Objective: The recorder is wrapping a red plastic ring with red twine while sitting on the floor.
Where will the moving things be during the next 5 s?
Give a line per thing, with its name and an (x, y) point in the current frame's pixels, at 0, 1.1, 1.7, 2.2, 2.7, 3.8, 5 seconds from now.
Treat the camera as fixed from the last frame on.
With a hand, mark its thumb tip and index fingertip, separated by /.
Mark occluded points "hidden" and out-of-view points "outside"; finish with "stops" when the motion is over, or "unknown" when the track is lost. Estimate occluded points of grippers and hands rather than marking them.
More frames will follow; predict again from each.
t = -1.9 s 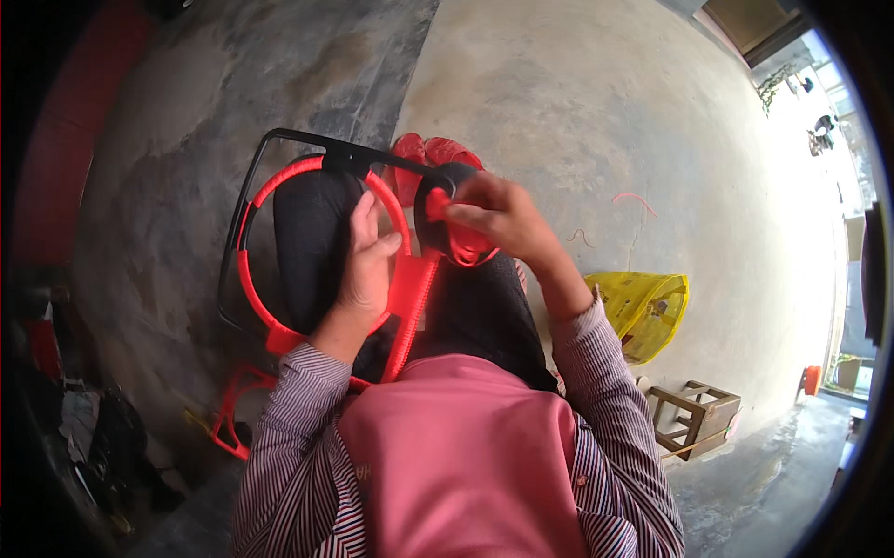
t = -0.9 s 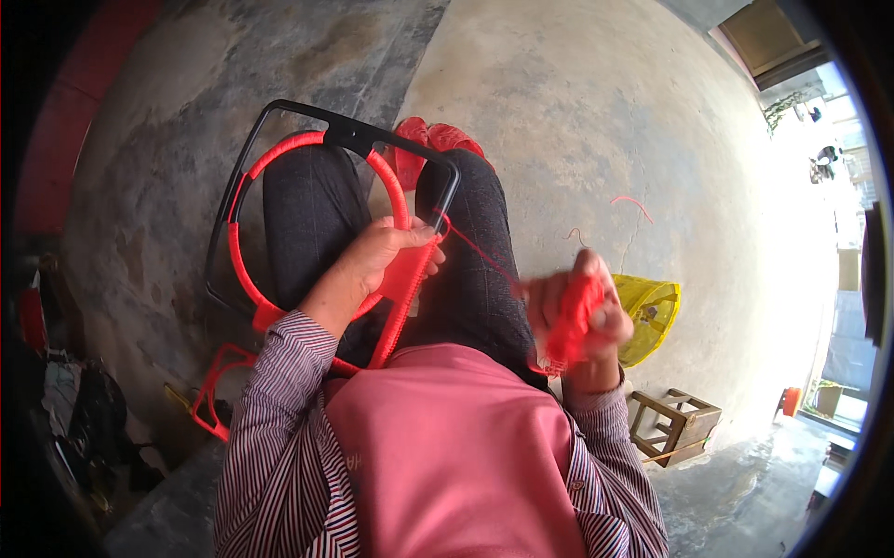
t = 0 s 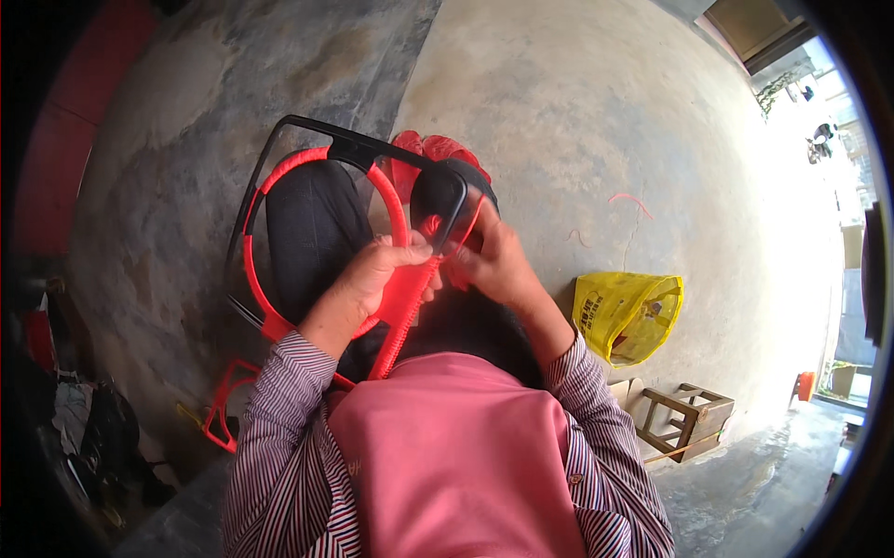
bundle of red twine: (447, 240) (489, 272) (534, 242) (424, 182) (460, 227) (581, 267) (480, 279)
left hand: (424, 246)/(419, 251) (415, 235)/(417, 243) (414, 239)/(416, 234) (391, 226)/(412, 204) (407, 217)/(432, 225) (420, 230)/(422, 236) (411, 226)/(414, 233)
right hand: (449, 257)/(448, 203) (481, 263)/(477, 237) (525, 228)/(526, 222) (449, 210)/(466, 171) (472, 241)/(475, 229) (574, 264)/(570, 248) (495, 283)/(495, 264)

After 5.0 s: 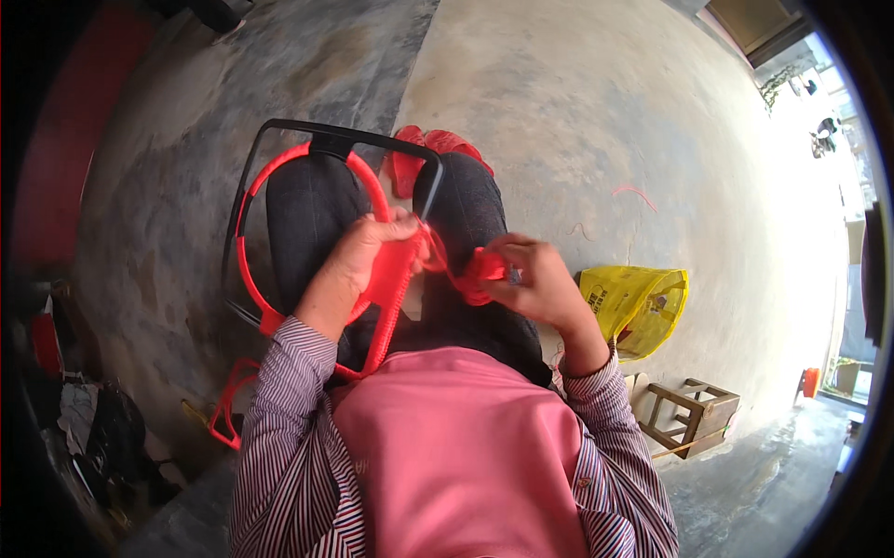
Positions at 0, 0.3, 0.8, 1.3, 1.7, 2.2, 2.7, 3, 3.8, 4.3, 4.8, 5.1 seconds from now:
black frame with red-wrapped ring: (324, 240) (307, 249) (322, 243) (326, 240) (326, 241) (330, 238) (321, 239) (330, 241) (309, 246) (308, 244) (313, 244) (326, 239)
bundle of red twine: (482, 273) (589, 296) (482, 194) (425, 197) (557, 270) (479, 247) (583, 234) (456, 240) (629, 291) (563, 247) (415, 206) (429, 187)
left hand: (412, 220)/(415, 227) (383, 207)/(391, 216) (390, 222)/(396, 197) (393, 215)/(417, 204) (423, 231)/(429, 234) (428, 230)/(429, 238) (416, 222)/(416, 231) (424, 235)/(423, 242) (394, 214)/(404, 221) (399, 219)/(401, 224) (396, 219)/(398, 184) (410, 210)/(431, 200)
right hand: (497, 277)/(497, 258) (598, 277)/(587, 285) (493, 201)/(483, 188) (452, 231)/(467, 201) (578, 283)/(570, 255) (472, 263)/(478, 255) (574, 236)/(562, 214) (455, 261)/(450, 212) (639, 269)/(622, 257) (572, 228)/(557, 227) (425, 206)/(420, 191) (465, 213)/(470, 205)

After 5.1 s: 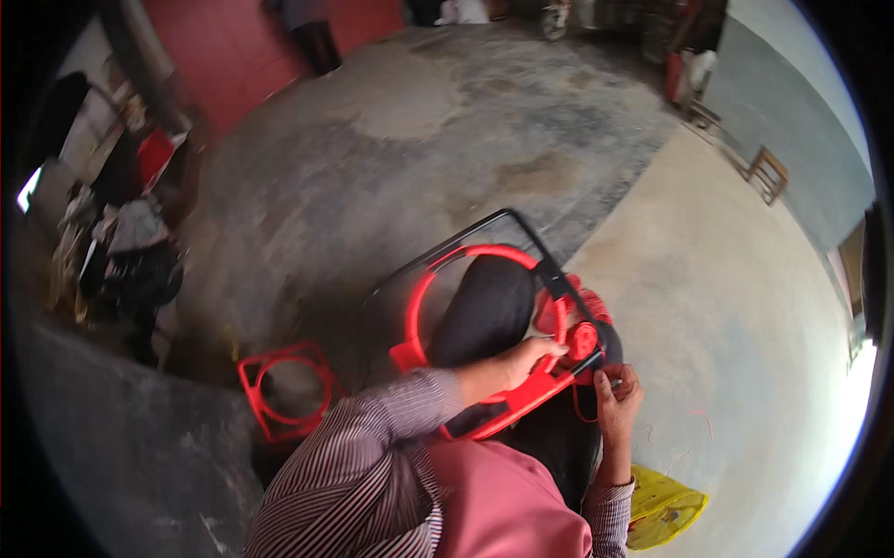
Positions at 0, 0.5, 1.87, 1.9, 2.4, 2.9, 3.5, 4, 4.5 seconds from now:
bundle of red twine: (583, 340) (604, 379) (660, 442) (634, 440) (599, 353) (659, 445) (589, 412) (615, 355) (561, 328)
left hand: (561, 350)/(576, 350) (564, 360)/(568, 365) (551, 355)/(552, 361) (558, 358)/(559, 364) (573, 382)/(572, 388) (550, 347)/(550, 353) (556, 353)/(559, 360) (547, 343)/(553, 328) (544, 332)/(560, 341)
right hand: (596, 373)/(601, 370) (602, 390)/(609, 383) (682, 436)/(676, 427) (645, 437)/(640, 421) (587, 363)/(596, 335) (662, 441)/(658, 430) (564, 413)/(571, 417) (616, 368)/(626, 349) (570, 377)/(587, 360)

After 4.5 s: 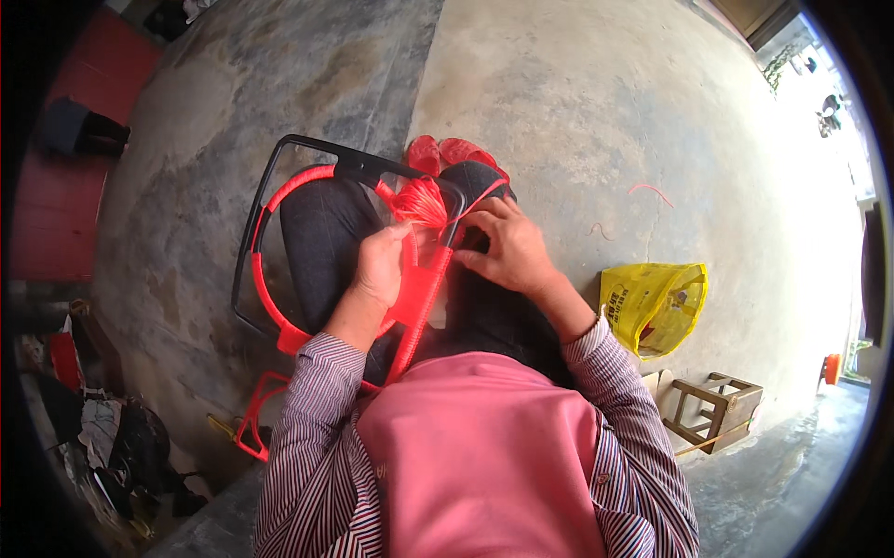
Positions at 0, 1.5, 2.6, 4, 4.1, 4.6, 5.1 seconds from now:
black frame with red-wrapped ring: (342, 257) (328, 272) (335, 274) (485, 186) (473, 196) (499, 209) (496, 211)
bundle of red twine: (420, 204) (495, 251) (488, 315) (640, 293) (615, 280) (536, 232) (534, 243)
left hand: (402, 221)/(433, 215) (450, 228)/(455, 234) (435, 222)/(443, 231) (532, 171)/(524, 181) (521, 177)/(513, 187) (509, 207)/(499, 215) (505, 212)/(502, 215)
right hand: (467, 246)/(474, 217) (481, 250)/(484, 244) (471, 326)/(474, 320) (620, 287)/(625, 279) (596, 269)/(600, 266) (508, 236)/(517, 227) (521, 242)/(520, 231)

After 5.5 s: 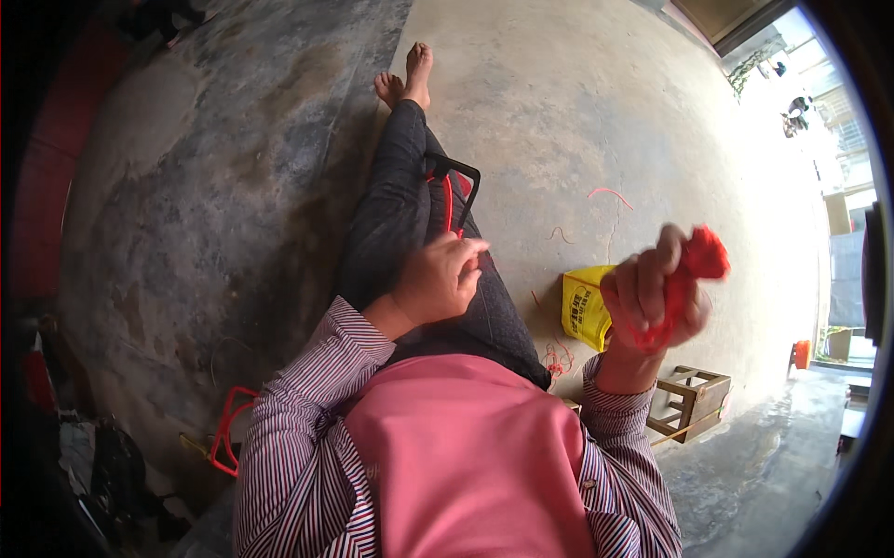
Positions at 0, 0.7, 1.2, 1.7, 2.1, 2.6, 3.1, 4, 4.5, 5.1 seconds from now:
black frame with red-wrapped ring: (451, 212) (451, 212) (448, 229) (451, 233) stops
bundle of red twine: (682, 283) (456, 197) (601, 288) (557, 274) (433, 213) (498, 221) (488, 258) (439, 209) (499, 225) (550, 398)
left hand: (475, 262)/(478, 247) (444, 189)/(434, 203) (455, 190)/(450, 193) (448, 239)/(441, 214) (447, 219)/(453, 190) (477, 225)/(481, 196) (449, 227)/(455, 205) (442, 211)/(459, 195) (452, 225)/(454, 197) (467, 244)/(465, 224)
right hand: (697, 293)/(666, 264) (469, 229)/(478, 204) (610, 295)/(586, 280) (559, 270)/(543, 274) (514, 237)/(491, 246) (525, 212)/(526, 183) (468, 244)/(474, 252) (526, 231)/(502, 225) (501, 246)/(510, 230) (546, 433)/(559, 378)

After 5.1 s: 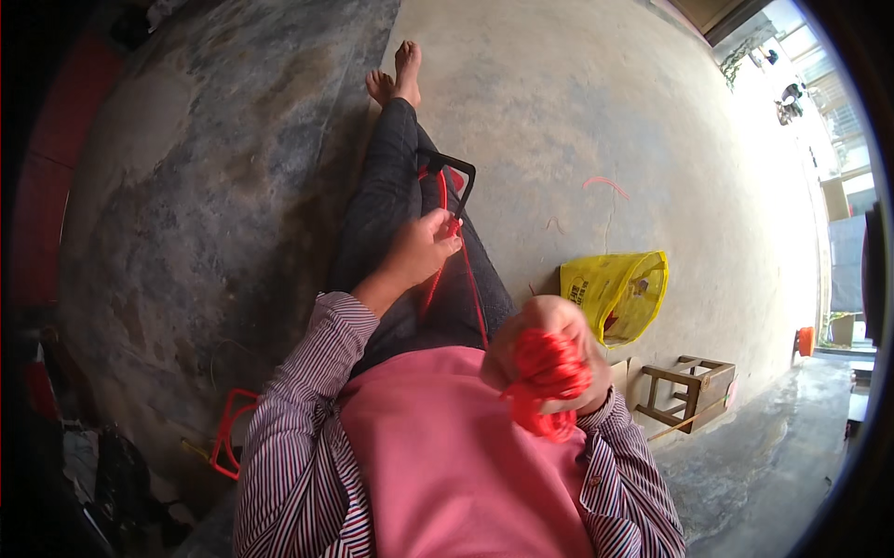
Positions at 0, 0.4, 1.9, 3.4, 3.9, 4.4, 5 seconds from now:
black frame with red-wrapped ring: (447, 227) (440, 221) (440, 221) (440, 221) (440, 221) (436, 174) (442, 128)
bundle of red twine: (546, 379) (475, 205) (436, 201) (495, 191) (467, 159) (590, 235) (481, 169)
left hand: (461, 234)/(459, 214) (434, 178)/(442, 190) (436, 200)/(450, 175) (420, 155)/(432, 162) (441, 123)/(441, 146) (440, 141)/(440, 153) (474, 175)/(480, 160)
right hand: (543, 417)/(555, 359) (488, 214)/(490, 205) (513, 206)/(493, 196) (511, 199)/(496, 183) (481, 168)/(488, 143) (603, 233)/(589, 233) (495, 177)/(465, 187)

